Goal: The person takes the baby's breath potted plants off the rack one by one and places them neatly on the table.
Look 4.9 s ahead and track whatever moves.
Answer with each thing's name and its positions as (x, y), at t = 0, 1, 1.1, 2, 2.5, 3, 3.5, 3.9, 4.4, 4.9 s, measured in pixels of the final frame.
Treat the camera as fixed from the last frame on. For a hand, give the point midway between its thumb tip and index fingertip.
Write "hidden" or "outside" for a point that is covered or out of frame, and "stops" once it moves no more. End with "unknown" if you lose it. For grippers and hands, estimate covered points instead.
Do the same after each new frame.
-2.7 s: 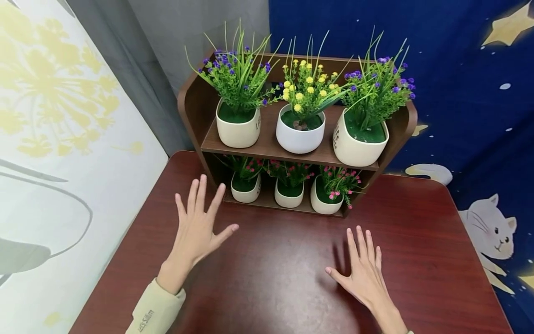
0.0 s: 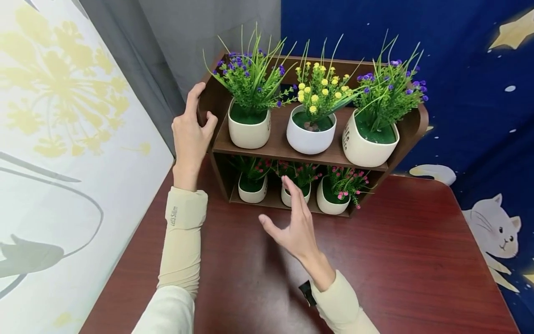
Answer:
purple-flowered plant in cream pot: (249, 111) (249, 111) (248, 111) (249, 135) (271, 190) (328, 246) (382, 258) (407, 227) (389, 204) (381, 195)
right hand: (268, 197) (244, 123) (244, 123) (250, 151) (273, 207) (327, 257) (380, 274) (401, 245) (381, 216) (372, 204)

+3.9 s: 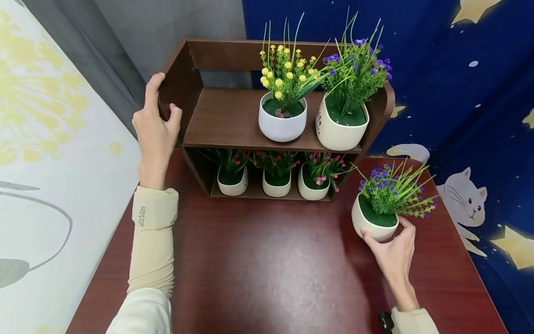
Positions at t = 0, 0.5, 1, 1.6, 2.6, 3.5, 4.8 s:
purple-flowered plant in cream pot: (380, 209) (363, 187) (357, 179) stops
yellow-flowered plant in round white pot: (282, 104) (282, 104) (282, 104) (282, 104) (282, 104) (283, 104) (281, 126)
right hand: (378, 226) (359, 200) (351, 189) (359, 196) (300, 158) (284, 117) (283, 136)

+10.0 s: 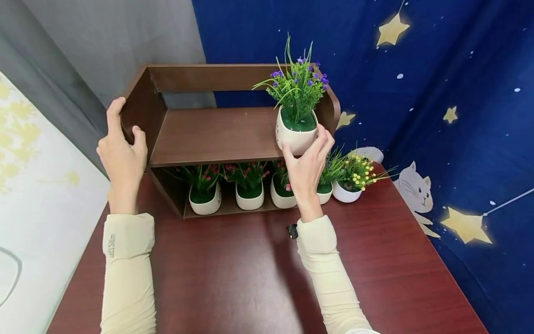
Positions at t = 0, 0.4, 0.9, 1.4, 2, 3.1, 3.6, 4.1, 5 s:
purple-flowered plant in lettered cream pot: (297, 115) (298, 115) (297, 122) (334, 179) (405, 215) (384, 186) stops
right hand: (295, 133) (297, 132) (298, 139) (336, 201) (401, 233) (384, 199) (383, 197) (369, 217) (289, 204)

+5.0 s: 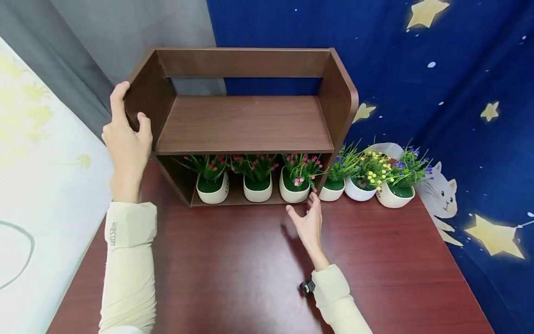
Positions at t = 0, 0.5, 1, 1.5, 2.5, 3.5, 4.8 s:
pink-flowered plant in cream pot: (296, 179) (296, 179) (294, 180) (293, 180) (325, 218) (411, 224) (416, 220)
right hand: (296, 200) (292, 192) (291, 191) (289, 190) (319, 232) (408, 240) (364, 248)

